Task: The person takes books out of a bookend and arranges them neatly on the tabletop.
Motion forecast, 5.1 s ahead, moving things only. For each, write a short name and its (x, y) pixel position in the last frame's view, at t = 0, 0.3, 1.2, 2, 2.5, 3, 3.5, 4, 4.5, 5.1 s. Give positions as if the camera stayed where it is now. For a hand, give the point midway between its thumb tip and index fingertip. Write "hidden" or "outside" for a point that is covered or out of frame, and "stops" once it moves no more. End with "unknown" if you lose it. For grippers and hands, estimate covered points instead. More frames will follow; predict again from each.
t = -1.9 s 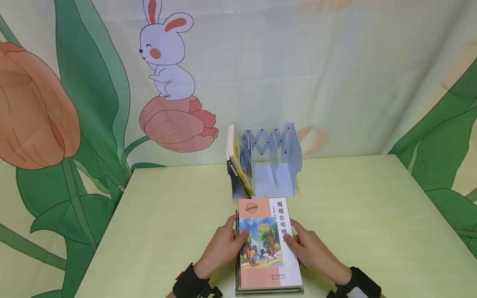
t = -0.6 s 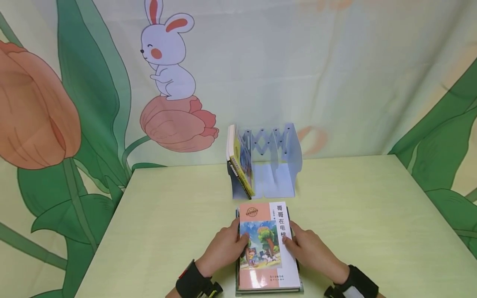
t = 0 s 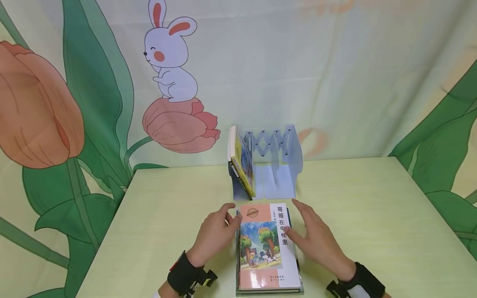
dark Sherlock Holmes book: (239, 178) (239, 178) (239, 178) (238, 168) (237, 163) (236, 163) (235, 162) (232, 161) (228, 156) (230, 149)
left hand: (234, 204) (229, 188) (227, 161) (230, 157) (233, 158) (232, 158) (230, 160) (223, 161) (218, 160) (216, 155)

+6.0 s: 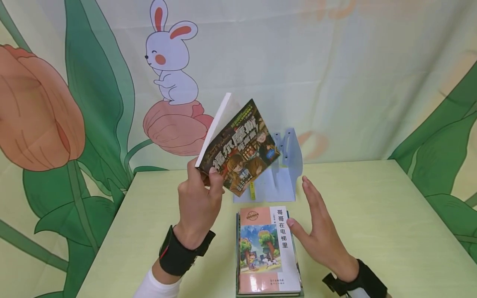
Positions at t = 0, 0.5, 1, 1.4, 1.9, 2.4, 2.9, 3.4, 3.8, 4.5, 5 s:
dark Sherlock Holmes book: (238, 148) (254, 165) (265, 181) (268, 196) (268, 206) (272, 210) (271, 218) (269, 232) (270, 244) (268, 248) (268, 249)
left hand: (210, 165) (222, 172) (228, 180) (231, 184) (232, 183) (238, 184) (235, 192) (235, 202) (237, 213) (236, 217) (235, 218)
right hand: (284, 196) (286, 181) (289, 176) (288, 181) (286, 194) (290, 197) (285, 202) (281, 209) (279, 219) (277, 224) (277, 225)

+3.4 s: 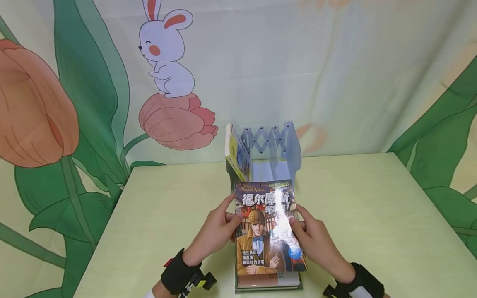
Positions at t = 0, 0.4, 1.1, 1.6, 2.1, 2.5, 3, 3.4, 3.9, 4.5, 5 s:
dark Sherlock Holmes book: (268, 227) (268, 238) stops
left hand: (234, 197) (235, 208) (235, 212) (234, 213) (226, 199) (220, 177) (223, 156) (229, 151) (235, 154) (232, 154) (229, 153)
right hand: (280, 204) (278, 213) (276, 218) (276, 219) (282, 204) (283, 201) (278, 207) stops

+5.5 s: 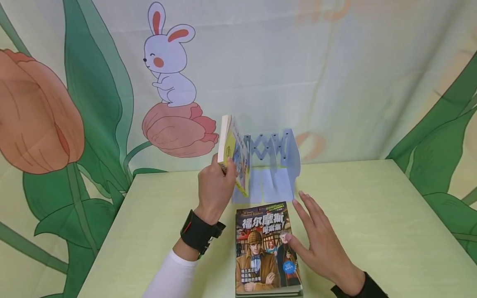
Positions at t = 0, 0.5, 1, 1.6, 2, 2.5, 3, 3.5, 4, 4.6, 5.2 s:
yellow and white illustrated book: (235, 155) (232, 159) (234, 167) (242, 180) (250, 188) (259, 204) (263, 211) (268, 208) (268, 217) (268, 233) (268, 243)
left hand: (225, 158) (220, 160) (220, 169) (223, 175) (227, 178) (230, 183) (233, 183) (237, 185) (233, 192) (236, 202) (238, 213)
right hand: (280, 210) (281, 208) (282, 203) (283, 192) (281, 182) (274, 190) (275, 194) (280, 197) (276, 206) (273, 213) (272, 221)

